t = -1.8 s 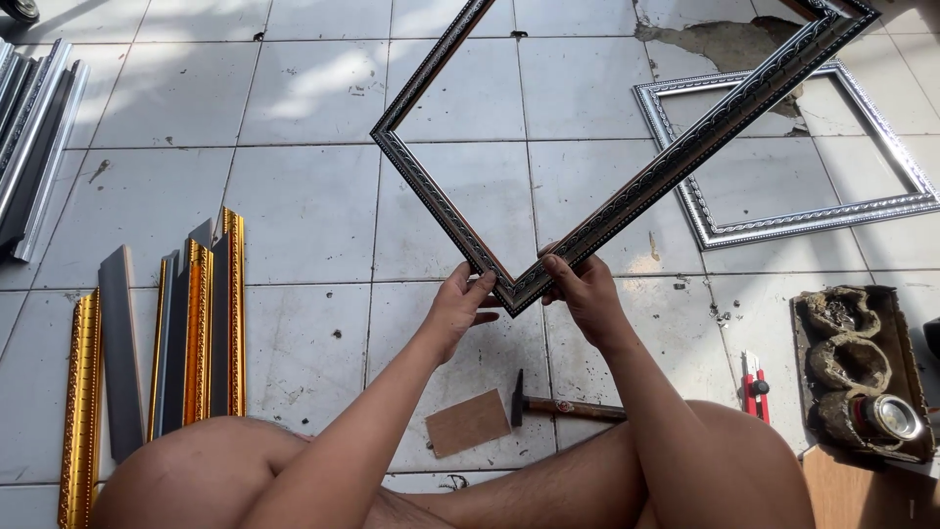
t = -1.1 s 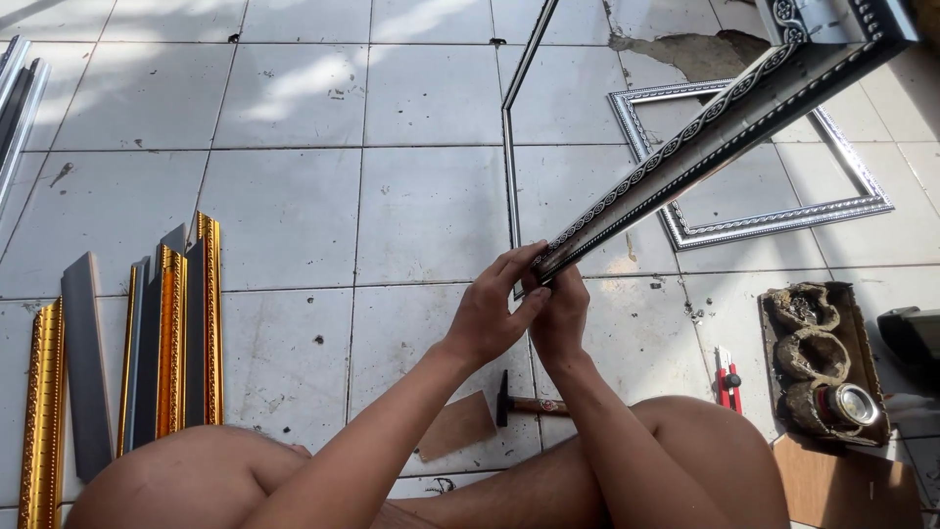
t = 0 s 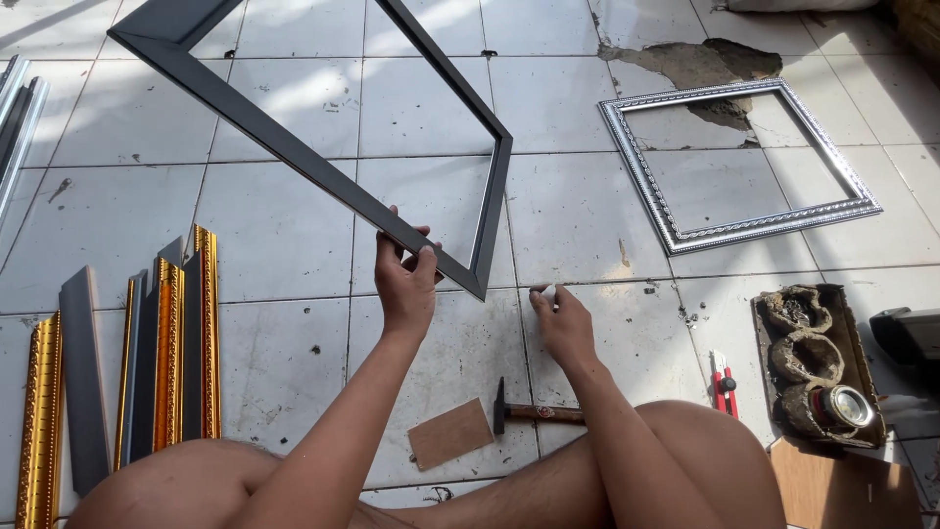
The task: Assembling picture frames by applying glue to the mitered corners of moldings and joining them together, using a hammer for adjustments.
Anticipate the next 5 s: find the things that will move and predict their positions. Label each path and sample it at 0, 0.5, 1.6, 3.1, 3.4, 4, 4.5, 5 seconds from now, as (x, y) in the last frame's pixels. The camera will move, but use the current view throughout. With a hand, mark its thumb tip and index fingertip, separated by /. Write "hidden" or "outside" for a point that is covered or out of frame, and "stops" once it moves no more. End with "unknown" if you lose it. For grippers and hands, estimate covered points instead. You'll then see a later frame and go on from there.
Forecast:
silver picture frame with dark gray back: (345, 103) (341, 161) (348, 169) (361, 200) (398, 204) (437, 210) (483, 204) (412, 198)
small white glue bottle: (549, 294) (499, 294) (488, 294) (567, 296) (587, 285) stops
left hand: (427, 251)/(393, 209) (399, 258)/(364, 233) (397, 262)/(362, 239) (399, 277)/(369, 259) (411, 278)/(388, 259) (390, 274)/(395, 267) (432, 317)/(434, 309) (362, 271)/(387, 260)
right hand: (535, 295)/(540, 294) (483, 303)/(492, 295) (474, 302)/(483, 297) (578, 310)/(606, 293) (491, 306)/(485, 317) (534, 265)/(504, 273) (584, 244)/(572, 252) (619, 260)/(611, 290)

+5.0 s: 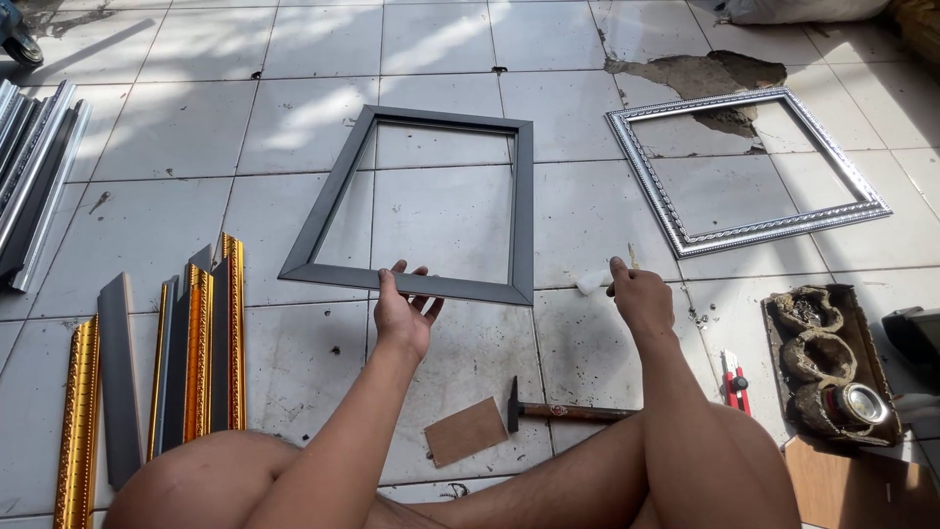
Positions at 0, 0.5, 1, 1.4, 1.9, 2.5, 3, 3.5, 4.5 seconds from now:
silver picture frame with dark gray back: (426, 203) (429, 209) (427, 219) (430, 221) (440, 218) (479, 255) (477, 235) (434, 223) (421, 213)
small white glue bottle: (592, 281) (604, 290) (761, 334) (758, 335) (746, 330) stops
left hand: (379, 269)/(402, 261) (384, 283)/(409, 277) (384, 291)/(410, 288) (380, 296)/(397, 297) (379, 291)/(399, 294) (356, 280)/(368, 297) (448, 243)/(432, 234) (442, 296)/(436, 301) (439, 302)/(416, 307)
right hand: (620, 261)/(614, 291) (595, 300)/(606, 289) (736, 339)/(756, 327) (735, 343)/(756, 333) (762, 330)/(780, 316) (675, 236)/(640, 256) (615, 281)/(600, 287) (516, 317)/(504, 326) (797, 353)/(813, 344)

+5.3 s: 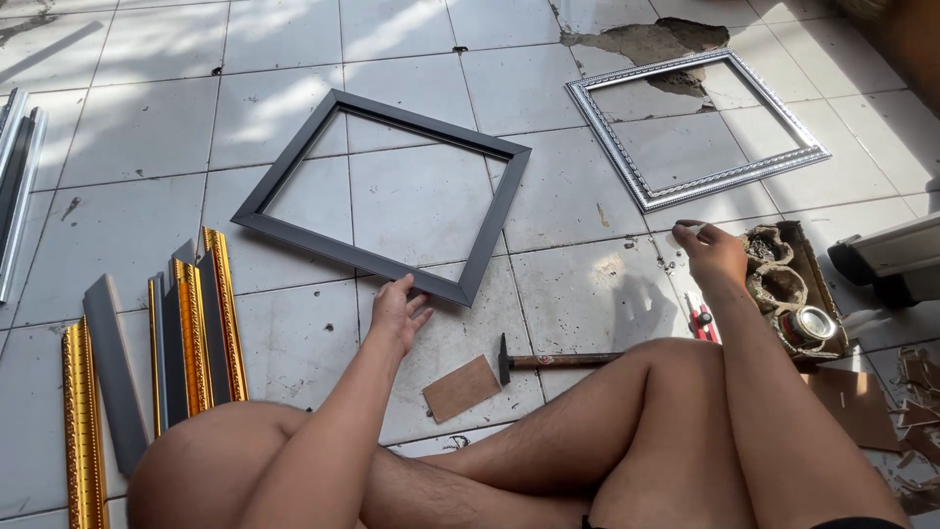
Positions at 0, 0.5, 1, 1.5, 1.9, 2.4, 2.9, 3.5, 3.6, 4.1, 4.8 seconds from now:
small white glue bottle: (589, 280) (499, 285) (487, 287) (486, 282) (486, 282) (488, 290) (467, 294) (468, 295) (469, 295) (469, 297) (471, 305)
left hand: (411, 274)/(394, 281) (400, 269)/(381, 278) (407, 269)/(386, 278) (410, 273)/(382, 281) (427, 290)/(394, 265) (426, 324)/(433, 279) stops
right hand: (682, 229)/(686, 224) (485, 286)/(488, 280) (478, 294)/(485, 289) (476, 294)/(480, 288) (477, 291)/(484, 284) (481, 296)/(489, 292) (462, 303)/(474, 302) (462, 302)/(473, 302) (462, 302)/(472, 303) (465, 306)/(475, 309) (469, 314)/(481, 318)

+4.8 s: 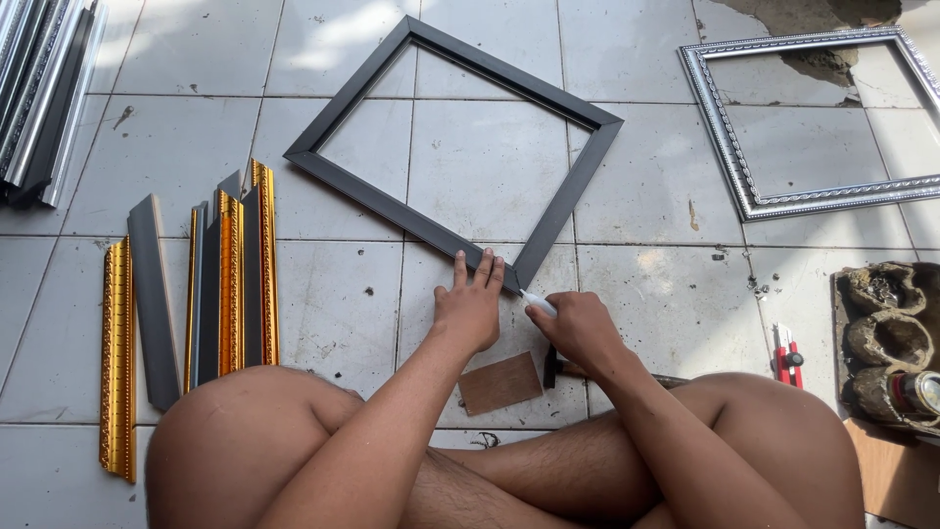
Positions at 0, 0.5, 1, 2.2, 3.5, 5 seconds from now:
small white glue bottle: (539, 303) (532, 288) (544, 306) (628, 272) (624, 263) (624, 263)
left hand: (480, 312)/(496, 262) (481, 312)/(496, 262) (480, 312)/(498, 263) (523, 314)/(515, 275) (550, 232)/(517, 200) (463, 251)/(450, 260)
right hand: (533, 310)/(544, 314) (524, 291)/(536, 294) (536, 313)/(549, 319) (613, 269)/(628, 263) (533, 274)/(515, 268) (532, 261)/(525, 268)

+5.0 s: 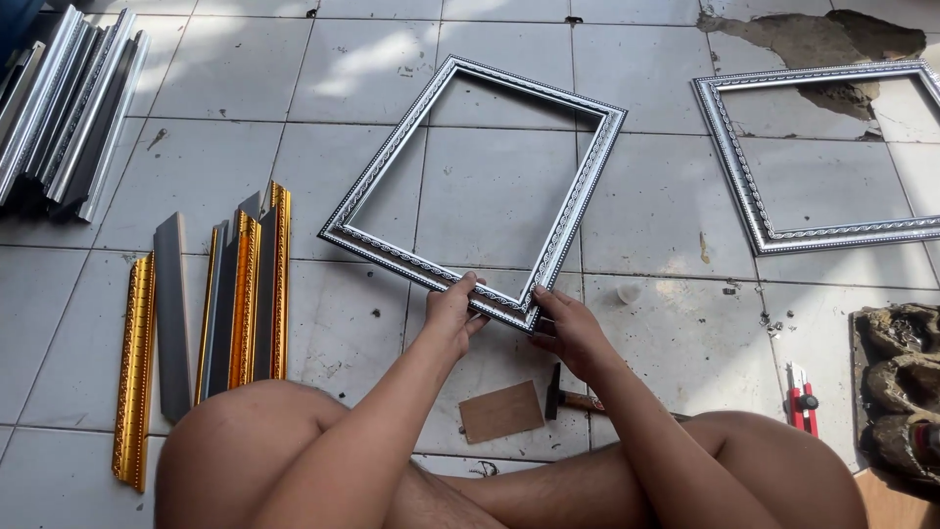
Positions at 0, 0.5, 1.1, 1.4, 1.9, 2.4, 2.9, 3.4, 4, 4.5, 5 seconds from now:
silver picture frame with dark gray back: (480, 185) (487, 174) (546, 30) (445, 143) (474, 166) (476, 147) stops
cardboard tray with nail cups: (902, 392) (902, 392) (902, 392) (902, 392) (902, 392) (902, 392) (902, 392) (902, 392) (933, 385) (915, 388) (871, 384)
left hand: (472, 276)/(460, 283) (485, 258)/(473, 276) (476, 197)/(489, 190) (361, 187)/(430, 189) (467, 249)/(464, 260) (510, 310)/(496, 272) (518, 330)/(523, 284) (516, 334)/(518, 289) stops
right hand: (539, 289)/(532, 295) (549, 283)/(549, 281) (638, 19)/outside (485, 262)/(454, 203) (527, 290)/(500, 255) (578, 269)/(553, 254) (811, 305)/(800, 322) (828, 300)/(823, 267) (909, 341)/(880, 321) (879, 338)/(877, 319) (868, 325)/(876, 327)

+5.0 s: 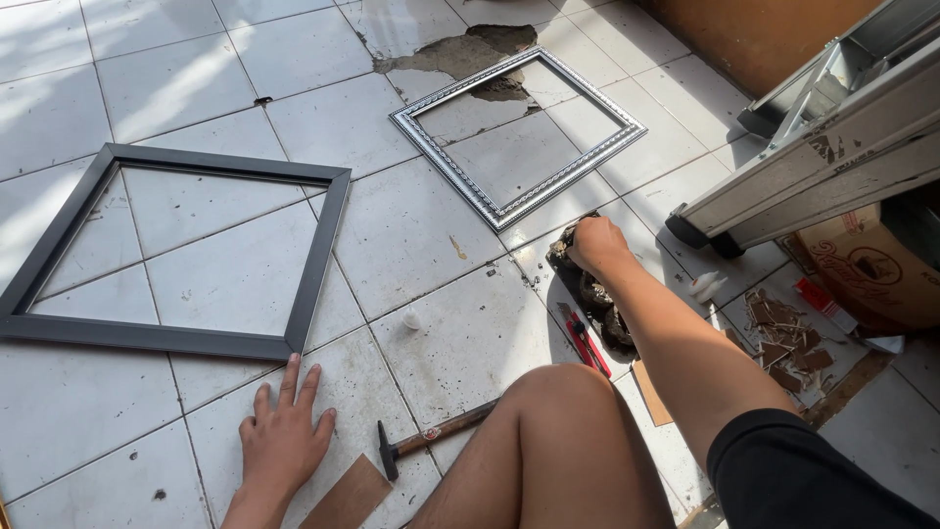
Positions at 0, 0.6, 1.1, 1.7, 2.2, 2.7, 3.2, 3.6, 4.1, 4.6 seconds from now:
bunch of small dark nails: hidden hidden (581, 248) (522, 244) (503, 270) (497, 284) stops
left hand: (329, 413)/(312, 370) (330, 413)/(312, 368) (330, 412)/(312, 367) (330, 418)/(318, 373) (331, 422)/(318, 376) (331, 420)/(312, 370) (324, 422)/(304, 375) (323, 421)/(301, 373) (317, 416)/(293, 363) (321, 417)/(293, 363)
right hand: (583, 253)/(589, 251) (576, 256)/(585, 247) (576, 254)/(584, 247) (515, 250)/(523, 243) (498, 278)/(508, 268) (517, 267)/(527, 270) (512, 308)/(512, 294) (501, 278)/(505, 266) (285, 326)/(287, 310) (288, 339)/(265, 328)

